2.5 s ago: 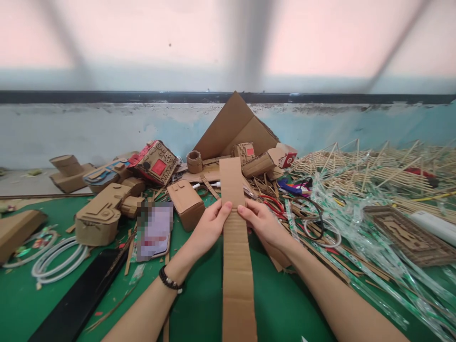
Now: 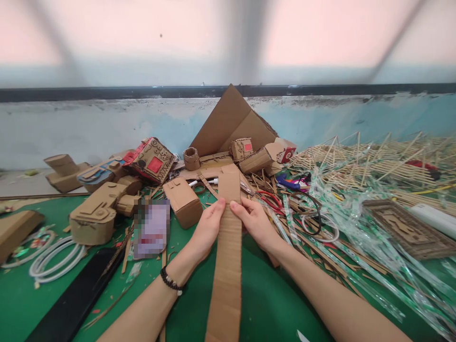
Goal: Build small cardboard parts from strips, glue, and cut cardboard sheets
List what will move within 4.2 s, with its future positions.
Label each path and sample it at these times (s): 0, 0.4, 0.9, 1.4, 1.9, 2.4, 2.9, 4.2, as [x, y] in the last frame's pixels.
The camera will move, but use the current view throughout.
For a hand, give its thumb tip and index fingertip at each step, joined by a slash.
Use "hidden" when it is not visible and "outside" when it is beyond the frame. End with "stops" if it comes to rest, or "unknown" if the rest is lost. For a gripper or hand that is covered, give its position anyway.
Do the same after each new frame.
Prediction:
long brown cardboard strip: [229, 251] [232, 261] [229, 265] [238, 264] [241, 271] [222, 273] [237, 273] [236, 279]
left hand: [230, 199]/[237, 206] [231, 200]/[236, 212] [234, 202]/[233, 218] [231, 200]/[233, 217] [234, 203]/[233, 217] [224, 195]/[231, 212] [229, 198]/[235, 213] [233, 200]/[234, 216]
right hand: [230, 203]/[233, 215] [232, 203]/[237, 216] [230, 204]/[235, 215] [231, 201]/[231, 210] [235, 204]/[237, 221] [227, 205]/[235, 219] [233, 201]/[233, 216] [237, 199]/[242, 218]

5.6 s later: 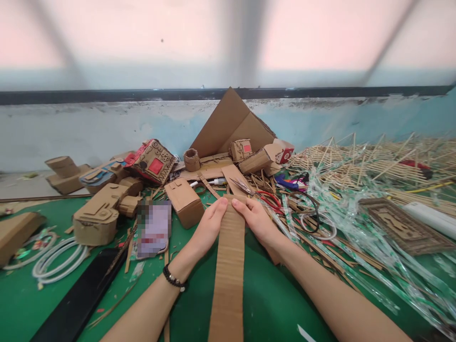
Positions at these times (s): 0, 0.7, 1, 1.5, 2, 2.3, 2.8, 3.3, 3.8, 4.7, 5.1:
long brown cardboard strip: [229, 274] [241, 270] [229, 269] [224, 269] [221, 266] [227, 256] [227, 259] [230, 264] [219, 255] [212, 241] [225, 240]
right hand: [232, 200]/[230, 210] [232, 205]/[224, 209] [232, 200]/[229, 209] [232, 204]/[233, 218] [233, 200]/[236, 212] [241, 190]/[244, 204] [233, 202]/[231, 210] [230, 207]/[227, 216] [230, 202]/[230, 213] [234, 204]/[235, 222] [235, 198]/[243, 214]

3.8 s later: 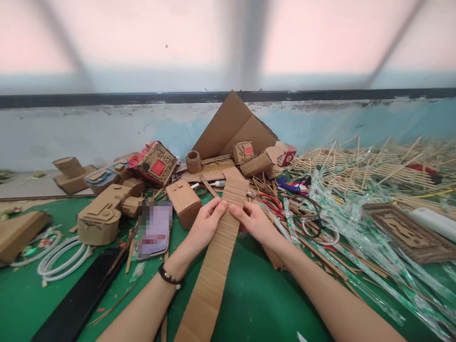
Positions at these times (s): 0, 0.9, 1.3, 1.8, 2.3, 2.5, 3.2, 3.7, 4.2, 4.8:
long brown cardboard strip: [218, 256] [212, 242] [225, 241] [230, 232] [229, 209] [226, 206] [234, 202] [231, 210] [235, 214] [240, 219]
left hand: [231, 201]/[230, 211] [225, 196]/[231, 217] [234, 200]/[237, 212] [237, 203]/[233, 213] [232, 200]/[234, 211] [229, 197]/[229, 208] [235, 202]/[236, 207] [233, 201]/[237, 208] [237, 204]/[238, 215] [235, 204]/[242, 211]
right hand: [230, 204]/[230, 214] [234, 205]/[235, 224] [236, 199]/[243, 215] [231, 206]/[236, 222] [243, 194]/[240, 212] [224, 214]/[234, 227] [234, 203]/[238, 216] [230, 208]/[232, 219] [233, 210]/[235, 220] [238, 202]/[250, 214]

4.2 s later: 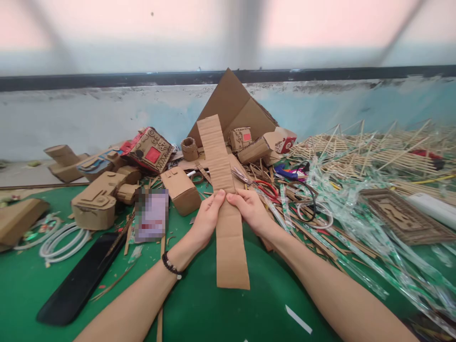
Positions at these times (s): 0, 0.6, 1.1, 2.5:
long brown cardboard strip: [227, 200] [233, 205] [229, 206] [230, 226]
right hand: [225, 196]/[228, 206] [230, 188]/[244, 201] [228, 187]/[231, 197] [227, 190]/[224, 194]

